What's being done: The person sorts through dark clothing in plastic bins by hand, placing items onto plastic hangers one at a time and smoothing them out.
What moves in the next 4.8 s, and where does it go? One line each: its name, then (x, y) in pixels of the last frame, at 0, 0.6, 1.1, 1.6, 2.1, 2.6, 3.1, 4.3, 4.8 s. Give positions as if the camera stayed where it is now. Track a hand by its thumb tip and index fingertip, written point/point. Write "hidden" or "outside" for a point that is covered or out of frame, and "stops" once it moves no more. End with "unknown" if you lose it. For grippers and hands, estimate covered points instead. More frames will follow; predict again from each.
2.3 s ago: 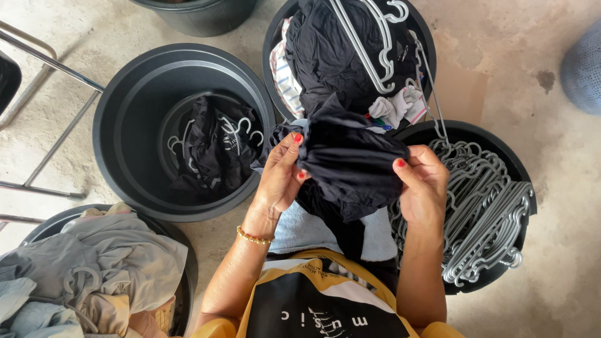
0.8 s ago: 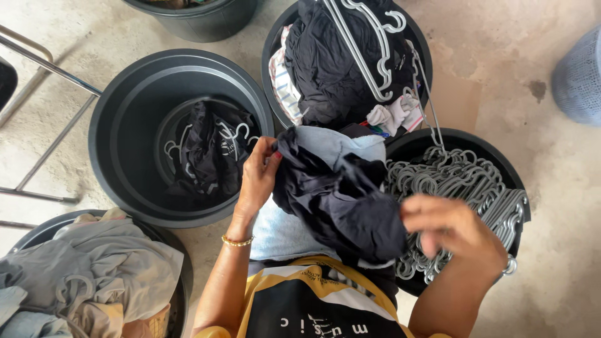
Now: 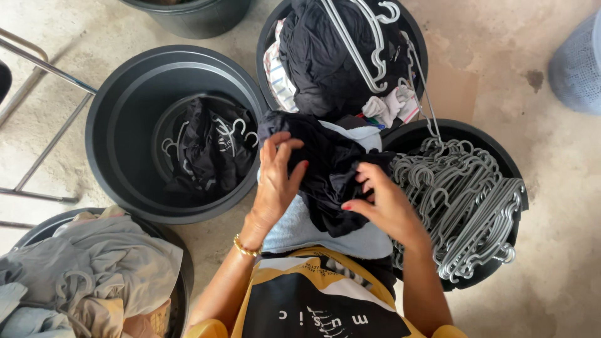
black T-shirt with pink logo: (324, 171) (321, 165) (334, 171) (322, 163) (326, 165) (338, 176) (330, 174) (336, 157) (336, 158)
left hand: (303, 165)/(296, 144) (279, 138)/(280, 133) (305, 166)/(270, 131) (292, 159)/(287, 150) (276, 149)/(269, 132) (301, 210)/(302, 178) (276, 154)/(278, 155) (336, 178)/(338, 169) (333, 173)/(330, 170)
right hand: (351, 197)/(359, 173) (428, 152)/(432, 145) (396, 156)/(398, 156) (342, 194)/(358, 149) (391, 154)/(398, 123) (368, 200)/(356, 180) (357, 187)/(365, 167) (352, 175)/(348, 174) (348, 180)/(348, 180)

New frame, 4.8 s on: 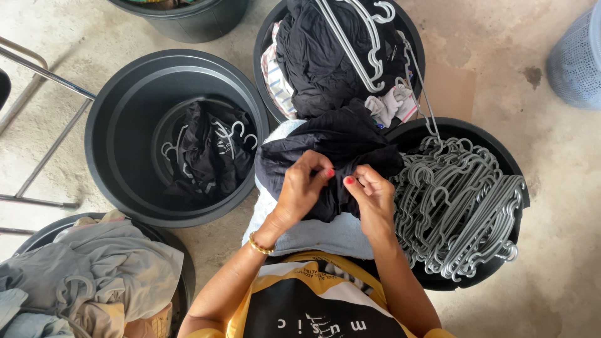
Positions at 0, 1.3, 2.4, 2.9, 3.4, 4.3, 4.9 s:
black T-shirt with pink logo: (333, 155) (327, 169) (345, 158) (359, 166) (344, 158) (364, 180) (322, 176)
left hand: (331, 170)/(328, 168) (303, 159)/(302, 155) (338, 164)/(339, 144) (310, 125)/(314, 120) (320, 148)/(321, 123) (323, 155)/(324, 146) (240, 124)/(237, 118)
right hand: (346, 178)/(346, 178) (344, 182)/(361, 149) (350, 188)/(351, 172) (439, 199)/(434, 196) (333, 179)/(334, 162) (465, 151)/(477, 151) (429, 164)/(428, 158)

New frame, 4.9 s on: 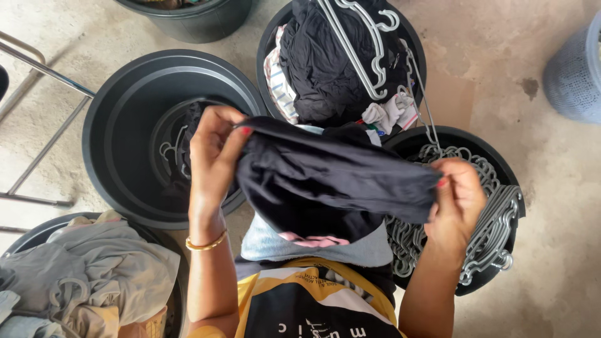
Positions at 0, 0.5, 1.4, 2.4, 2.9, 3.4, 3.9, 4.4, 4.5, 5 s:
black T-shirt with pink logo: (329, 183) (322, 174) (336, 177) (336, 180) (342, 177) (339, 178) (341, 177) (347, 180) (347, 178) (341, 176)
left hand: (250, 127)/(247, 121) (346, 179)/(343, 161) (295, 148)/(308, 144) (299, 160)/(293, 142) (293, 153)/(285, 143) (277, 147)/(280, 153) (289, 146)/(289, 155) (314, 173)/(300, 163) (326, 180)/(314, 170) (317, 165)/(312, 171)
right hand: (434, 175)/(432, 169) (365, 186)/(381, 166) (406, 175)/(416, 159) (400, 174)/(413, 161) (400, 157)/(405, 159) (416, 157)/(413, 151) (390, 171)/(382, 162) (380, 205)/(378, 151) (373, 210)/(373, 147) (348, 197)/(352, 149)

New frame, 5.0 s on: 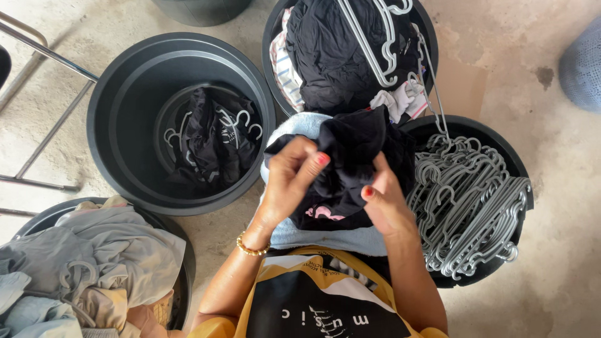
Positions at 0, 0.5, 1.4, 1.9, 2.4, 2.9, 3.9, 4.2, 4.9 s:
black T-shirt with pink logo: (347, 169) (347, 172) (335, 179) (326, 170) (339, 171) (337, 177) (342, 178) (336, 170) (336, 179)
grey plastic hanger: (369, 33) (369, 33) (369, 33) (369, 33) (369, 33) (369, 33) (369, 33) (370, 22) (419, 153)
left hand: (323, 158)/(318, 164) (323, 161)/(317, 163) (297, 173)/(306, 147) (199, 136)/(168, 126) (328, 166)/(321, 143) (270, 159)/(260, 151) (340, 170)/(341, 135) (339, 166)/(340, 132) (309, 137)/(302, 127)
right hand: (354, 191)/(360, 142) (382, 189)/(343, 187) (380, 182)/(383, 157) (399, 175)/(418, 160) (395, 176)/(405, 140) (427, 215)/(438, 199) (392, 74)/(402, 71) (398, 67)/(399, 68) (511, 188)/(506, 179)

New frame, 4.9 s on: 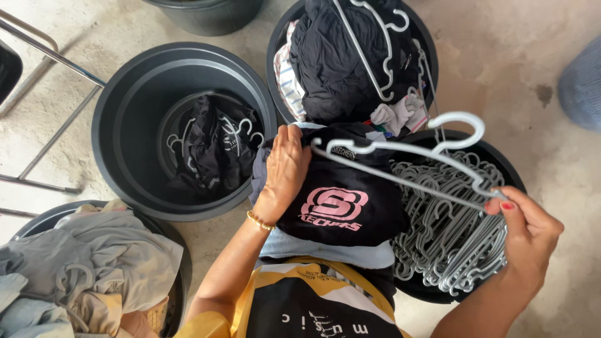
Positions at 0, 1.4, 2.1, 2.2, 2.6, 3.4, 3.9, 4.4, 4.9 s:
black T-shirt with pink logo: (333, 188) (334, 194) (324, 193) (325, 194) (322, 195) (328, 194) (338, 184) (345, 194) (349, 187)
grey plastic hanger: (413, 164) (365, 151) (325, 140) (323, 143) (319, 143) (368, 159) (422, 151) (399, 161) (383, 134)
left hand: (307, 146)/(301, 136) (318, 150)/(308, 128) (286, 143)/(287, 132) (285, 145)/(286, 137) (273, 140)/(276, 131) (292, 161)/(288, 130) (252, 133)/(241, 128) (317, 153)/(321, 142) (308, 139)/(300, 131)
right hand: (505, 201)/(500, 191) (428, 145)/(421, 136) (381, 171)/(392, 162) (397, 162)/(404, 156) (415, 167)/(420, 158) (405, 161)/(401, 147) (447, 156)/(446, 144) (433, 158)/(425, 147) (433, 153)/(485, 139)

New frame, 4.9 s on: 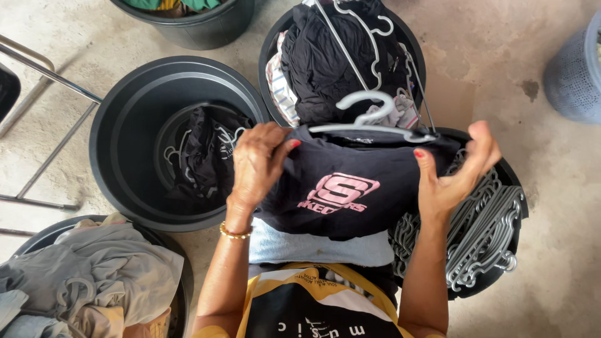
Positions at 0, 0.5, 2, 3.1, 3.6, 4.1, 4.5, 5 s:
black T-shirt with pink logo: (340, 186) (337, 181) (355, 156) (317, 162) (250, 123) (200, 151) (212, 153) (222, 151)
grey plastic hanger: (362, 130) (338, 118) (383, 80) (308, 89) (251, 59) (185, 116) (181, 140) (197, 135)
left hand: (297, 142)/(289, 134) (278, 144)/(261, 127) (306, 157)/(308, 150) (254, 141)/(254, 126) (208, 158)/(208, 138) (178, 178)/(179, 166) (204, 171)/(206, 170) (347, 102)/(342, 85)
right hand: (420, 148)/(469, 132) (403, 161)/(404, 150) (462, 146)/(455, 130) (351, 205)/(363, 171) (293, 120)/(280, 113) (220, 151)/(224, 138) (241, 135)/(241, 115) (373, 101)/(385, 91)

